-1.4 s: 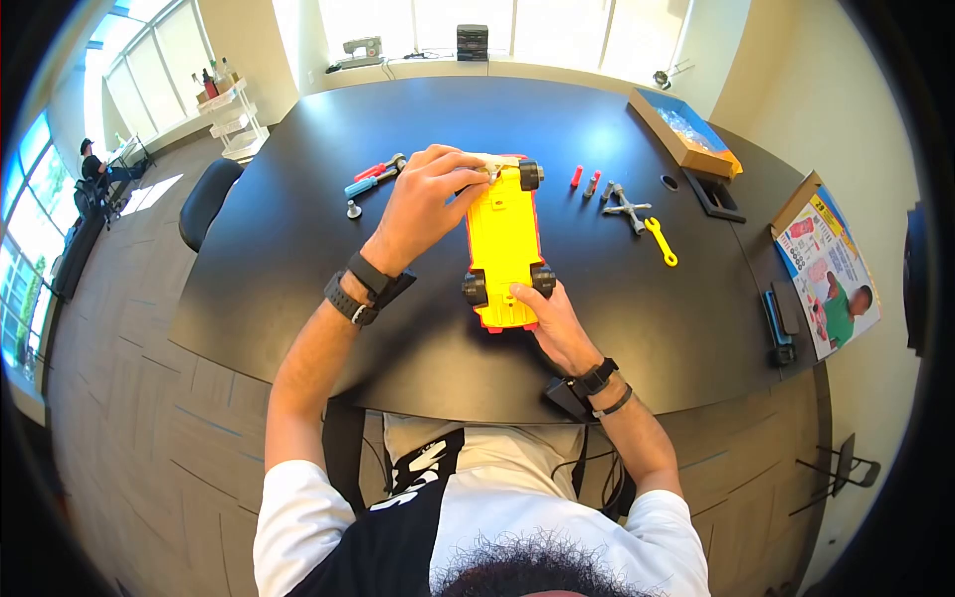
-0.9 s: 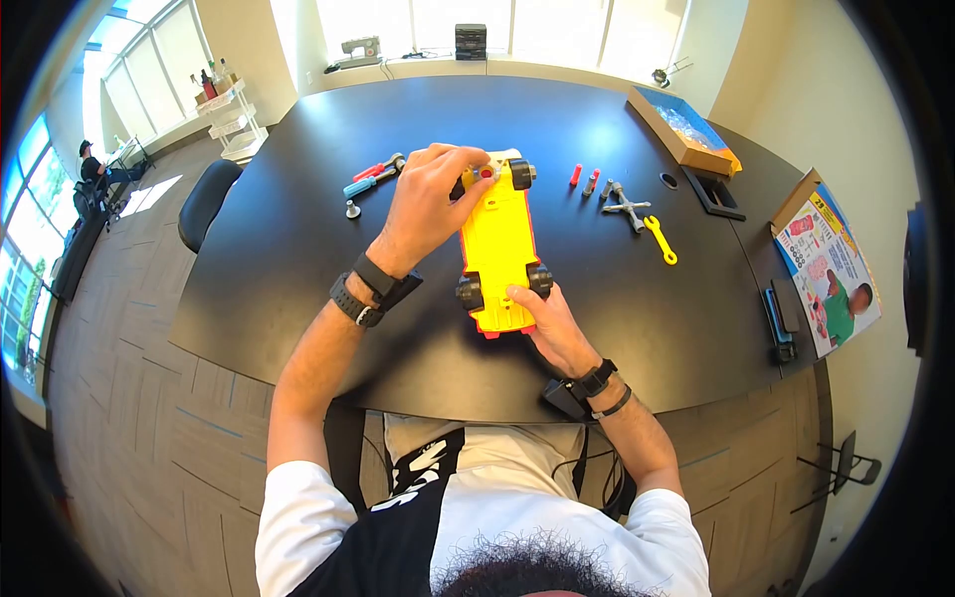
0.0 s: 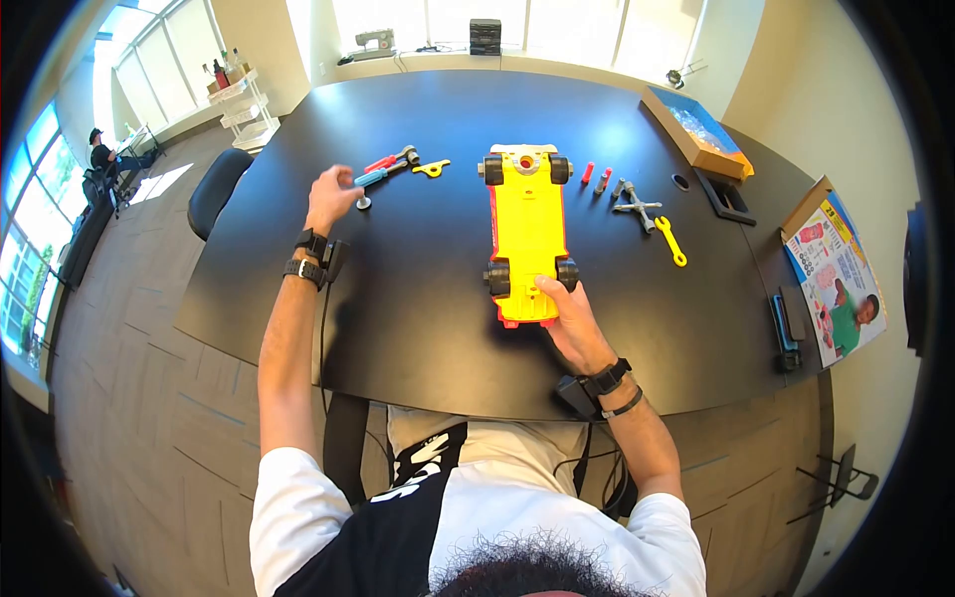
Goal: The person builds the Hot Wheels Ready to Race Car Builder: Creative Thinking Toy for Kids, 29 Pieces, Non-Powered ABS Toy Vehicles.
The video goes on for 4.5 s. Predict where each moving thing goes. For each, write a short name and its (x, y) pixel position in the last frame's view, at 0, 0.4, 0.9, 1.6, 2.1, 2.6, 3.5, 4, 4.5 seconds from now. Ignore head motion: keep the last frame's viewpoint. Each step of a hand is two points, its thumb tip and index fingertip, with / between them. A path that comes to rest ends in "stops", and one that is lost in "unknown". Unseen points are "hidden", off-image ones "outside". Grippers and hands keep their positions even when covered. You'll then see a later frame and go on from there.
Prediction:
large gray plastic screw: (363, 201) (380, 182) (406, 154) (506, 172) (504, 164) (502, 163) (505, 164) stops
left hand: (363, 182)/(351, 168) (364, 189)/(354, 188) (452, 139)/(449, 132) (510, 174)/(519, 155) (500, 171)/(469, 102) (508, 172)/(466, 117) (510, 171)/(478, 120) (510, 175)/(486, 121) (509, 175)/(511, 150)

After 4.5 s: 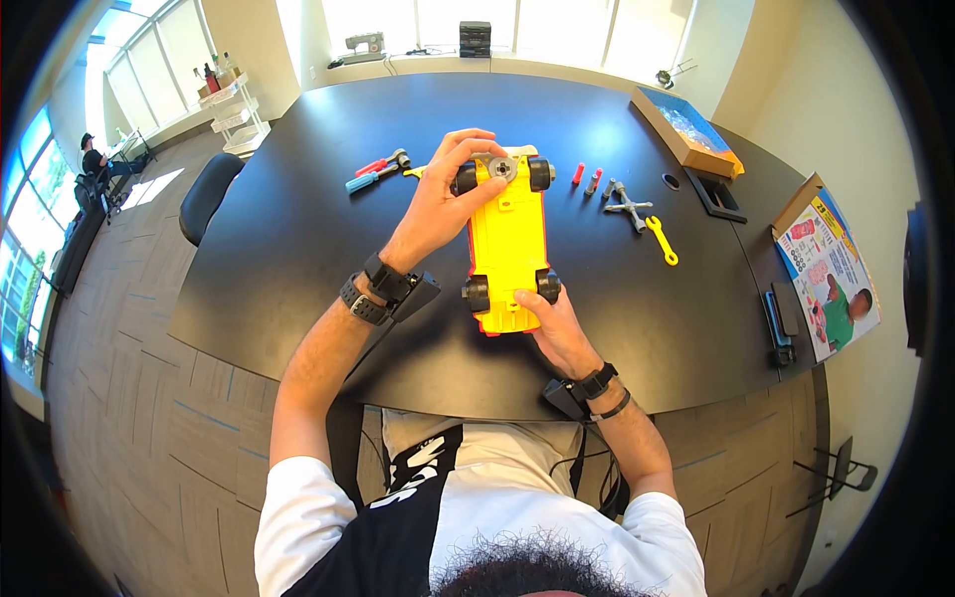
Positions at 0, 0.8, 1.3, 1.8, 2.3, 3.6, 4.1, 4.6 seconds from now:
red and yellow toy car: (507, 240) (494, 248) (497, 193) (503, 222) (498, 183) (522, 184) (509, 190) (502, 198)
left hand: (500, 178)/(502, 153) (474, 200)/(505, 209) (473, 187)/(479, 174) (420, 162)/(475, 180) (467, 202)/(483, 173) (496, 205)/(496, 183) (492, 206)/(496, 185) (487, 209)/(493, 196)
right hand: (514, 290)/(505, 263) (545, 221)/(558, 156) (524, 238)/(519, 223) (585, 179)/(572, 178) (577, 197)/(529, 217) (539, 204)/(522, 199) (527, 199)/(524, 195) (517, 200)/(515, 201)

